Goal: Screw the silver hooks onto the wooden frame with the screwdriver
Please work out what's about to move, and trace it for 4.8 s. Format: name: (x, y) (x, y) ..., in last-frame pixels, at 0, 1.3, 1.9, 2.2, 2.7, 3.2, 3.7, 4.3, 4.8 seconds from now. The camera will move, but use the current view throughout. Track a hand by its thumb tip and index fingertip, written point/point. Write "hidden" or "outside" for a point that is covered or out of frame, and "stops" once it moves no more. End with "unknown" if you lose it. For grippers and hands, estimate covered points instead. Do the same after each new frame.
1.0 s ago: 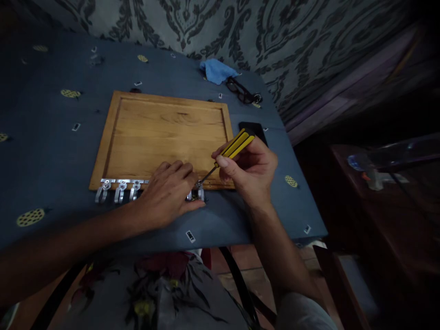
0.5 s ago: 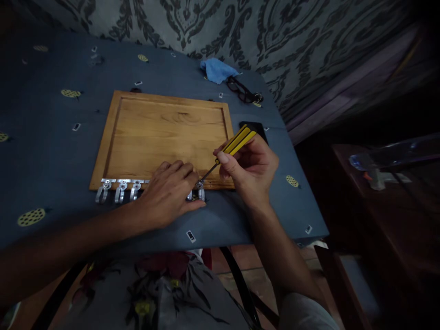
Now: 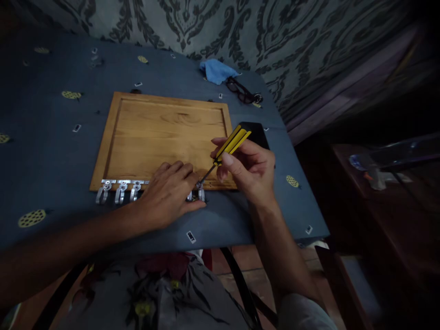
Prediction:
yellow and black screwdriver: (226, 152) (228, 154) (230, 154) (227, 156) (229, 155) (240, 153) (235, 157) stops
right hand: (219, 155)/(214, 144) (223, 152)/(220, 146) (223, 151)/(222, 147) (216, 156)/(218, 152) (225, 155)/(220, 142) (234, 149)/(237, 152) (226, 149)/(233, 155) (229, 153)/(222, 150) (234, 153)/(226, 145)

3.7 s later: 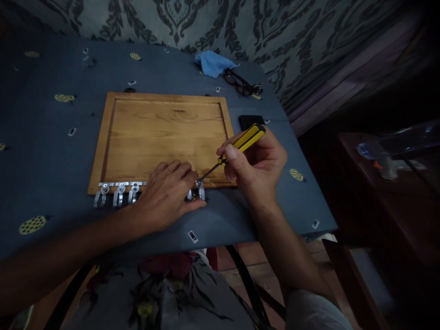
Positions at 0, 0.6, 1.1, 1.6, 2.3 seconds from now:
right hand: (223, 146)/(231, 151) (226, 150)/(219, 147) (231, 149)/(223, 141) (229, 146)/(224, 142) (227, 152)/(220, 146)

